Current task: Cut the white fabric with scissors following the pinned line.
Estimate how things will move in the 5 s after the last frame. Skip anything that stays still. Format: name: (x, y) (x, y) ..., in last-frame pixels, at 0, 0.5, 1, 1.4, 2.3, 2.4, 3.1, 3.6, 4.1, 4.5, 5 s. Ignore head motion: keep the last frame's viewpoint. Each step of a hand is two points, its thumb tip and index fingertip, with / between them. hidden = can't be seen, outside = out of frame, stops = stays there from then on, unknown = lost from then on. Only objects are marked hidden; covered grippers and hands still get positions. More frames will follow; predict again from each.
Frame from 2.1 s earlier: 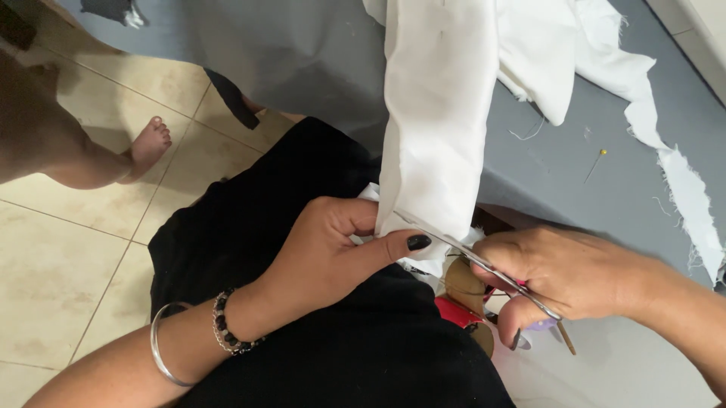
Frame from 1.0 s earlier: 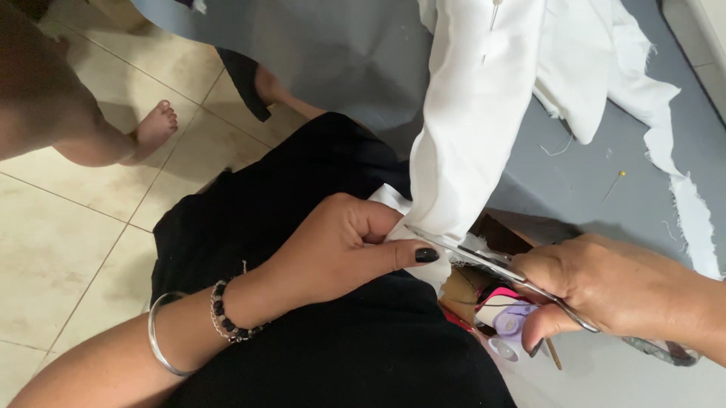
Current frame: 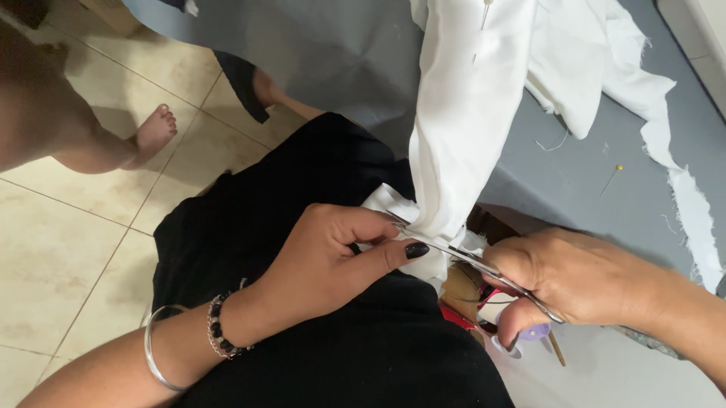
metal scissors: (474, 263) (468, 265) (528, 272) (495, 270) (462, 247) (455, 249) (544, 243) (592, 269) (590, 267) (586, 261) (527, 337)
pinned white fabric strip: (470, 100) (468, 101) (433, 108) (466, 103) (417, 79) (414, 80) (454, 106) (485, 135) (492, 141) (496, 148) (513, 164)
left hand: (413, 244)/(382, 270) (412, 241)/(407, 252) (406, 208)/(410, 200) (447, 218)/(453, 223) (407, 211)/(406, 178) (407, 212)/(408, 184) (414, 219)/(424, 228) (461, 230)/(443, 173) (454, 243)/(481, 212) (466, 255)/(475, 212) (502, 274)/(514, 228)
right hand: (503, 335)/(503, 288) (497, 343)/(499, 304) (434, 284)/(458, 273) (414, 290)/(445, 266) (426, 266)/(450, 265) (421, 270)/(445, 269) (466, 241)/(486, 247) (524, 253)/(538, 266) (529, 246)/(544, 265) (538, 248)/(557, 268) outside/(501, 361)

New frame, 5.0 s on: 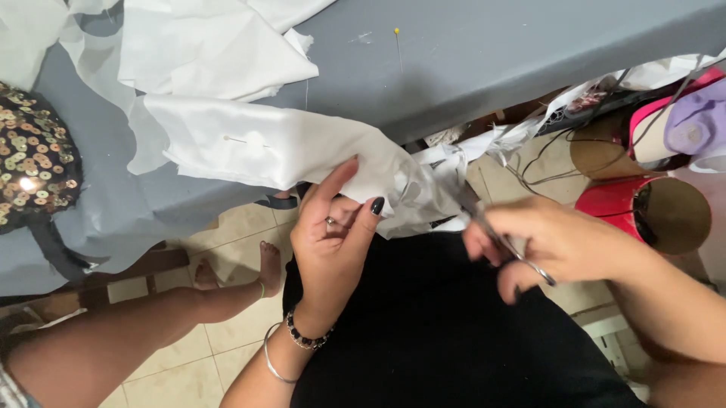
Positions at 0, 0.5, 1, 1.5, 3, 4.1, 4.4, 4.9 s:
metal scissors: (476, 218) (461, 229) (447, 232) (428, 224) stops
pinned white fabric strip: (278, 145) (291, 137) (295, 142) (295, 141) (297, 140) (295, 143) stops
left hand: (376, 203)/(351, 165) (385, 196)/(359, 150) (391, 197)/(369, 157) (396, 202)/(370, 161) (403, 202)/(369, 162) (401, 207)/(364, 167) stops
right hand: (497, 300)/(476, 255) (484, 303)/(481, 273) (455, 303)/(456, 267) (417, 292)/(431, 249) (421, 276)/(425, 259) (438, 294)/(425, 267) (410, 282)/(431, 265) (419, 283)/(433, 271)

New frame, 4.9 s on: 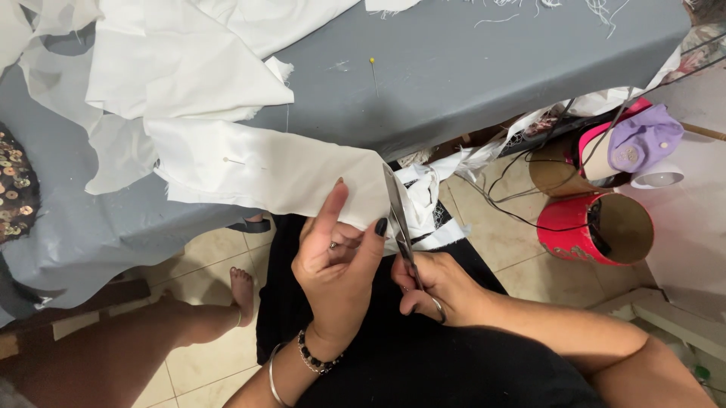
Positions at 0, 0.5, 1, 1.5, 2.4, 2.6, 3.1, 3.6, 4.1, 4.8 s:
metal scissors: (403, 238) (410, 241) (415, 242) (401, 241) (404, 237) (409, 234) (415, 237) (413, 243) (378, 247) (381, 238)
pinned white fabric strip: (272, 169) (279, 173) (273, 173) (262, 172) (262, 176) (260, 177) (258, 184) (245, 194) (235, 198) (227, 201)
left hand: (378, 228)/(340, 191) (379, 233)/(343, 193) (368, 241)/(342, 203) (360, 231)/(336, 201) (354, 244)/(331, 210) (352, 244)/(333, 213) (340, 257)/(328, 224) (318, 279)/(305, 247) (300, 290)/(282, 256) (288, 296)/(258, 251)
right hand: (399, 301)/(412, 288) (409, 304)/(426, 290) (411, 297)/(435, 287) (411, 312)/(416, 281) (396, 296)/(421, 278) (403, 293)/(425, 278) (427, 303)/(443, 276) (431, 308)/(445, 273) (395, 306)/(405, 267) (403, 295)/(421, 259)

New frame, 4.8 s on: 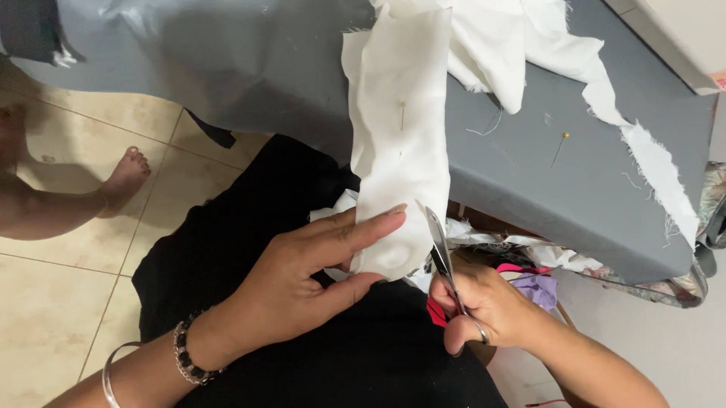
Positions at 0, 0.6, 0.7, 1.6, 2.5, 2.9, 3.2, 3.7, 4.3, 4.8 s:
metal scissors: (446, 270) (448, 271) (444, 276) (436, 266) (436, 266) (432, 267) (436, 266) (439, 263) (427, 258) (426, 256)
pinned white fabric strip: (402, 143) (398, 143) (398, 146) (396, 138) (393, 146) (391, 150) (387, 153) (384, 153) (378, 151) (377, 153)
left hand: (377, 277)/(398, 216) (366, 273)/(390, 216) (369, 277)/(393, 219) (373, 252)/(330, 188) (380, 234)/(338, 272) (374, 238)/(312, 268) (373, 244)/(303, 270) (333, 236)/(340, 238) (328, 244)/(331, 262) (331, 245)/(332, 266)
right hand: (458, 339)/(460, 308) (483, 339)/(462, 308) (482, 357)/(467, 314) (465, 343)/(457, 306) (457, 337)/(453, 295) (461, 335)/(456, 297) (461, 337)/(468, 296) (465, 336)/(476, 291) (460, 339)/(454, 280) (463, 326)/(474, 276)

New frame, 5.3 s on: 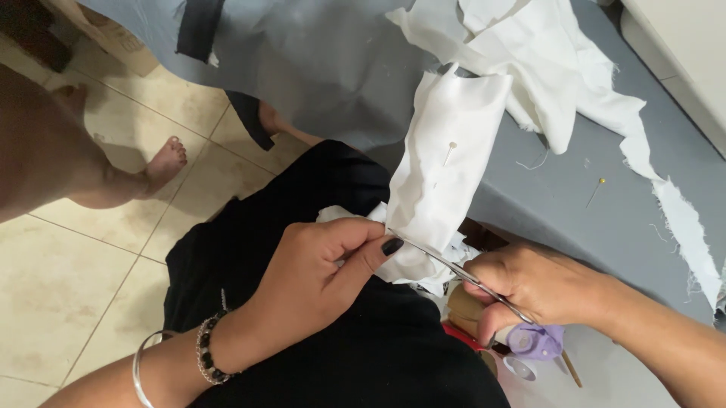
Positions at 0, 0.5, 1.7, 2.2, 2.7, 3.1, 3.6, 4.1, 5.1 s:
metal scissors: (459, 271) (503, 313) (473, 303) (457, 287) (434, 268) (420, 257) (421, 259) (416, 260) (534, 246)
pinned white fabric strip: (442, 170) (436, 172) (435, 174) (433, 176) (429, 176) (428, 175) (427, 177) (427, 177) (444, 192)
left hand: (392, 245)/(390, 257) (391, 243)/(392, 250) (385, 244)/(390, 245) (393, 250)/(387, 224) (387, 252)/(387, 250) (383, 249)/(386, 250) (386, 252)/(388, 250) (386, 253)/(385, 252) (449, 297)/(447, 262)
right hand: (487, 335)/(501, 296) (514, 373)/(510, 329) (519, 391)/(504, 347) (489, 369)/(485, 324) (448, 351)/(457, 302) (454, 338)/(445, 287) (449, 332)/(448, 285) (433, 333)/(442, 285) (454, 265)/(460, 237)

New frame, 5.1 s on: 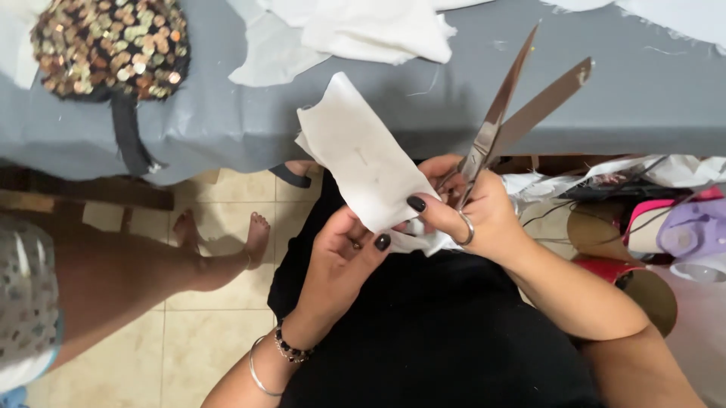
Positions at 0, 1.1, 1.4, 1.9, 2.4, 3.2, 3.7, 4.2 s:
metal scissors: (482, 150) (516, 208) (494, 250) (503, 245) (479, 225) (487, 217) stops
pinned white fabric strip: (363, 153) (420, 193) (420, 197) (430, 189) (434, 179) (440, 178) stops
left hand: (398, 235)/(396, 207) (419, 204)/(414, 211) (431, 214)/(423, 216) (460, 204)/(452, 204) (463, 200)/(448, 197) (476, 201)/(467, 188) (476, 200)/(468, 184) (478, 195)/(470, 179)
right hand: (414, 206)/(415, 179) (505, 256)/(513, 235) (508, 287)/(517, 289) (498, 278)/(506, 275) (475, 269)/(489, 260) (475, 257)/(488, 260) (472, 256)/(483, 261) (471, 255)/(478, 259)

